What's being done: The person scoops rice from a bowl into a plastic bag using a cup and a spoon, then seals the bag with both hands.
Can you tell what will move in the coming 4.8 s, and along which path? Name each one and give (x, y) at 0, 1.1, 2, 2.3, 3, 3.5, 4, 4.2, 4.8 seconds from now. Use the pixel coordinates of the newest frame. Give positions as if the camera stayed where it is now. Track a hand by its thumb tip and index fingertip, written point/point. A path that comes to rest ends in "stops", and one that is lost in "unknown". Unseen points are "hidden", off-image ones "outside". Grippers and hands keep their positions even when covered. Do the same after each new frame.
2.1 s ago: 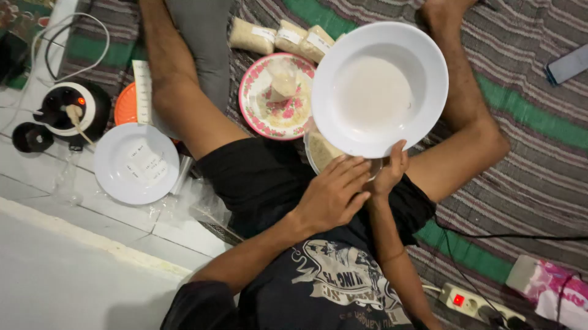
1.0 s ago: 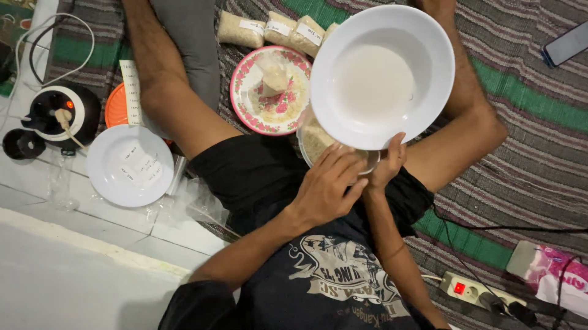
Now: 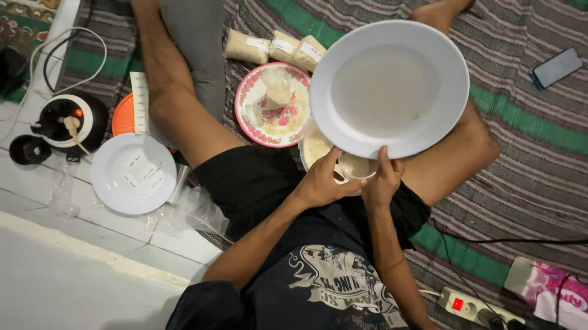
large white deep plate: (389, 89) (389, 94) (383, 91) (385, 92) (428, 97) (359, 145) (352, 151) (348, 152) (351, 147)
clear plastic measuring cup: (356, 164) (352, 171) (352, 172) (354, 171) (326, 158) (284, 145) (282, 136) (275, 129) (248, 74)
left hand: (361, 184)/(348, 141) (352, 146)/(352, 155) (354, 145)/(352, 153) (354, 147)/(351, 155) (324, 147)/(334, 145) (262, 130)/(288, 128) (260, 125)/(281, 118) (253, 120)/(269, 113) (235, 68)/(239, 68)
right hand: (387, 147)/(385, 138) (362, 152)/(371, 141) (360, 167)/(379, 142) (370, 173)/(379, 144) (426, 144)/(417, 125) (392, 179)/(385, 180) (394, 170)/(388, 187) (396, 169)/(401, 180) (284, 99)/(279, 81)

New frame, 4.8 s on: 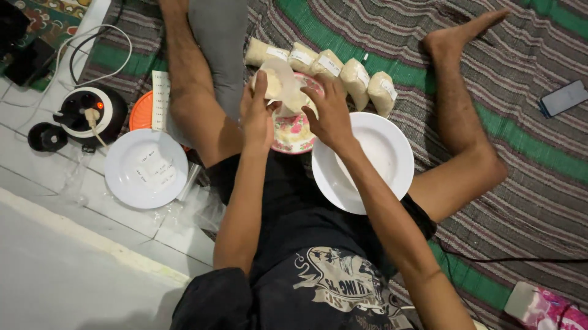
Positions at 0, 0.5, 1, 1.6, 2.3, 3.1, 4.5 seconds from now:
clear plastic measuring cup: (274, 80) (275, 84) (278, 79) (284, 73) (282, 74) (285, 72) (287, 74)
left hand: (263, 73)/(265, 74) (260, 72)/(261, 74) (278, 77)/(276, 73) (288, 69)/(282, 67) (286, 71)/(282, 69) (295, 72)/(278, 61) (297, 73)/(278, 63)

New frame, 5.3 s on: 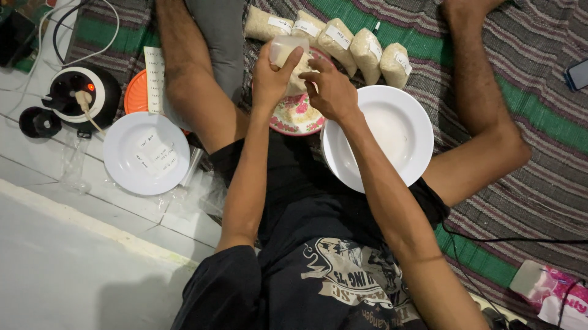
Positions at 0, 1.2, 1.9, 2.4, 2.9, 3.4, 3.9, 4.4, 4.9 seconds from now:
left hand: (297, 51)/(282, 41) (294, 50)/(278, 39) (302, 54)/(279, 37) (304, 52)/(282, 37) (296, 50)/(285, 41) (289, 50)/(280, 42) (297, 55)/(281, 40) (308, 58)/(281, 34) (309, 60)/(282, 34)
right hand: (311, 84)/(300, 76) (314, 77)/(307, 64) (315, 77)/(312, 70) (316, 78)/(312, 76) (315, 83)/(307, 71) (308, 80)/(307, 85) (309, 84)/(303, 82) stops

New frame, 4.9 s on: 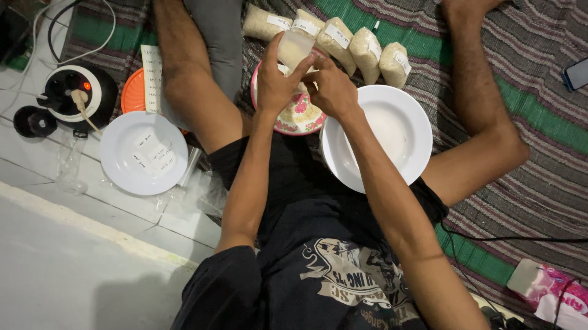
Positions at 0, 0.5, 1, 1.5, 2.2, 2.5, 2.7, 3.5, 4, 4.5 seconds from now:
clear plastic measuring cup: (295, 50) (297, 49) (300, 54) (273, 52) (270, 62) (266, 65) (265, 68) (351, 140) (359, 142) (359, 142)
left hand: (309, 59)/(282, 32) (311, 61)/(284, 32) (314, 65)/(288, 32) (274, 53)/(266, 39) (251, 60)/(256, 55) (246, 65)/(262, 63) (244, 67)/(262, 66) (377, 138)/(361, 125) (290, 55)/(293, 64) (287, 71)/(291, 69)
right hand: (308, 84)/(300, 81) (308, 85)/(305, 83) (308, 81)/(312, 77) (307, 83)/(300, 82) (308, 76)/(300, 70) (312, 69)/(303, 64) (314, 64)/(303, 60) (352, 75)/(351, 64) (302, 61)/(320, 76) (317, 67)/(310, 67)

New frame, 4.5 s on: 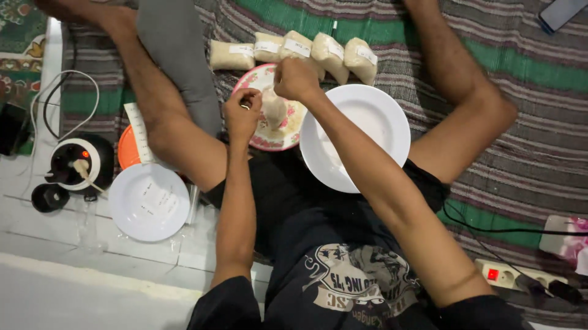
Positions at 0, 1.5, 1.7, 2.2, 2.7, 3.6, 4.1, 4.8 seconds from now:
large white deep plate: (355, 138) (355, 138) (355, 138) (355, 138) (356, 141) (387, 147) (456, 103) (421, 88)
clear plastic measuring cup: (332, 148) (332, 148) (332, 148) (332, 148) (354, 149) (342, 158) (339, 136) (350, 135)
left hand: (256, 96)/(259, 93) (246, 94)/(259, 104) (234, 93)/(251, 104) (239, 119)/(243, 118) (364, 161)/(347, 126) (330, 155)/(338, 128) (328, 144)/(316, 119) (358, 137)/(345, 129)
right hand: (284, 85)/(277, 87) (274, 75)/(277, 78) (281, 66)/(277, 61) (411, 144)/(403, 139) (397, 158)/(408, 143) (424, 175)/(435, 163) (458, 151)/(461, 124) (412, 132)/(432, 121)

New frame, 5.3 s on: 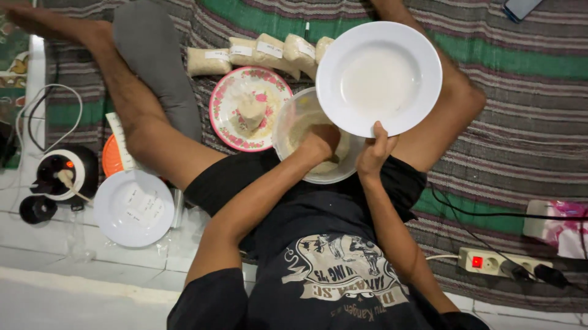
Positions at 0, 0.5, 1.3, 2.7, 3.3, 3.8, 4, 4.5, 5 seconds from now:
large white deep plate: (379, 80) (385, 77) (385, 80) (347, 142) (382, 126) (402, 118) (401, 121) (405, 125) (388, 127)
clear plastic measuring cup: (327, 133) (328, 135) (325, 151) (338, 140) (299, 131) (307, 132) (305, 121) (308, 126) (345, 173)
left hand: (338, 153)/(330, 140) (337, 137)/(324, 127) (325, 139)/(311, 133) (359, 151)/(332, 118) (270, 133)/(277, 111) (323, 144)/(309, 126) (315, 145)/(307, 129) (315, 146)/(312, 130) (397, 200)/(389, 170)
right hand: (379, 124)/(396, 113) (384, 120)/(396, 109) (383, 118)/(398, 106) (392, 159)/(388, 166) (407, 156)/(422, 135) (434, 160)/(434, 153) (434, 158)/(434, 146) (447, 156)/(445, 146) (426, 168)/(429, 157)

